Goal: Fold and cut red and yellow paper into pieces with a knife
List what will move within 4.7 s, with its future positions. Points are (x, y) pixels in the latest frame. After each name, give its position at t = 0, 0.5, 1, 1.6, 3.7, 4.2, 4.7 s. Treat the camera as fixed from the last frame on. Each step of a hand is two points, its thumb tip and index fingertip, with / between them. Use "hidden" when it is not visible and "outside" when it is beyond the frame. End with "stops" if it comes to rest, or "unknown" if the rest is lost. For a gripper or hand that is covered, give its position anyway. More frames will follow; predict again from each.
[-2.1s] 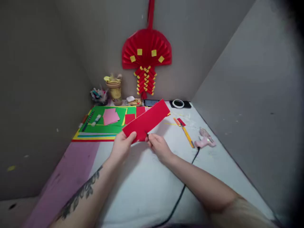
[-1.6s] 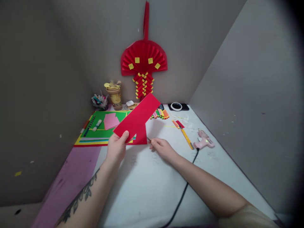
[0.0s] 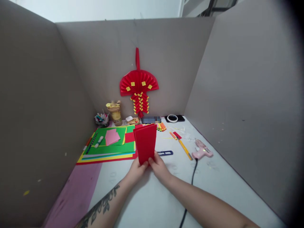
red paper strips: (145, 144) (148, 145) (147, 144) (134, 146) (140, 154) stops
left hand: (149, 161)/(150, 155) (148, 162)/(151, 155) (150, 163)/(152, 156) (138, 153)/(142, 150) (122, 118)/(111, 112) (124, 116)/(114, 114) (117, 108)/(116, 101)
right hand: (149, 157)/(147, 150) (150, 157)/(149, 152) (149, 158)/(148, 152) (145, 161)/(146, 161) (146, 158)/(141, 158) stops

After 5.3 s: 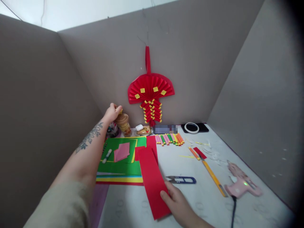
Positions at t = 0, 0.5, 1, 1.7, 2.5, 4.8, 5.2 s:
left hand: (121, 107)/(117, 107) (100, 106)/(105, 111) (104, 116)/(100, 115) (131, 120)/(117, 117) outside/(103, 205) unknown

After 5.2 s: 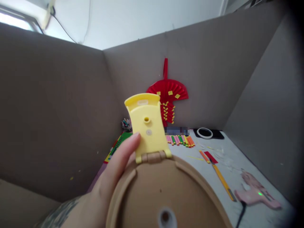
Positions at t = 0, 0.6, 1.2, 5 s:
red paper strips: hidden (160, 171) (159, 169) (153, 164)

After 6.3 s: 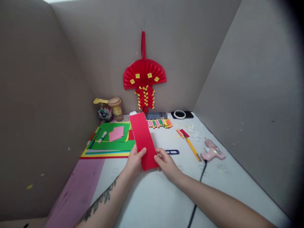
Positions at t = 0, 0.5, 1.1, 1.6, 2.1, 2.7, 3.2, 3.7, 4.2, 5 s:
red paper strips: (143, 141) (152, 147) (152, 146) (143, 153) (143, 156) (145, 146) (146, 145) (148, 143) stops
left hand: (147, 148)/(145, 142) (152, 153)/(152, 149) (152, 154)/(153, 150) (143, 148)/(148, 144) (141, 149)/(147, 144) (143, 147)/(152, 148) (139, 144)/(150, 145) (151, 151)/(149, 146) (151, 152)/(148, 145) (151, 152)/(150, 147)
right hand: (153, 155)/(152, 155) (157, 152)/(159, 155) (158, 153)/(160, 155) (157, 154)/(155, 158) (157, 162)/(152, 160) (155, 158)/(160, 163) (155, 158)/(159, 161) (156, 158)/(159, 159) (157, 153)/(160, 158) (158, 153)/(161, 159)

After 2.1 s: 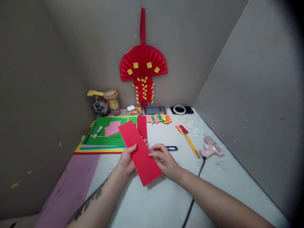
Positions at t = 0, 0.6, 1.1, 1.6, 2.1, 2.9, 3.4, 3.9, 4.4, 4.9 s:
red paper strips: (139, 153) (142, 143) (143, 141) (145, 139) (145, 137) (145, 139) (146, 140) (153, 141) (151, 144) (144, 139)
left hand: (138, 145)/(144, 140) (140, 143)/(149, 144) (135, 140)/(147, 142) (148, 148)/(146, 142) (148, 149)/(146, 141) (148, 149)/(147, 144) (147, 149)/(147, 143) (151, 151)/(152, 148) (150, 150)/(150, 149) (152, 151)/(152, 147)
right hand: (154, 159)/(149, 157) (152, 155)/(158, 160) (153, 155)/(156, 158) (154, 154)/(156, 156) (155, 150)/(158, 155) (155, 150)/(158, 155) (154, 150)/(158, 147) (158, 146)/(162, 151) (157, 147)/(160, 151) (159, 147)/(159, 150)

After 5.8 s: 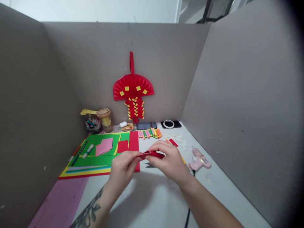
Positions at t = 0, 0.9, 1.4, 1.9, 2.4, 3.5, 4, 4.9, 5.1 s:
red paper strips: (148, 155) (148, 155) (148, 159) (141, 161) (137, 163) (134, 161) (142, 159) (135, 178) (137, 167)
left hand: (139, 158)/(143, 156) (141, 159)/(143, 157) (143, 160)/(145, 164) (137, 156)/(140, 156) (134, 153)/(136, 154) (132, 149)/(133, 143) (138, 157)/(140, 151) (138, 158)/(139, 161) (134, 158)/(136, 163)
right hand: (146, 156)/(148, 156) (150, 152)/(147, 152) (151, 149)/(151, 150) (147, 151)/(145, 151) (147, 148)/(147, 153) (143, 155)/(143, 156) (147, 150)/(144, 150) (143, 158)/(143, 165) (140, 161)/(144, 169)

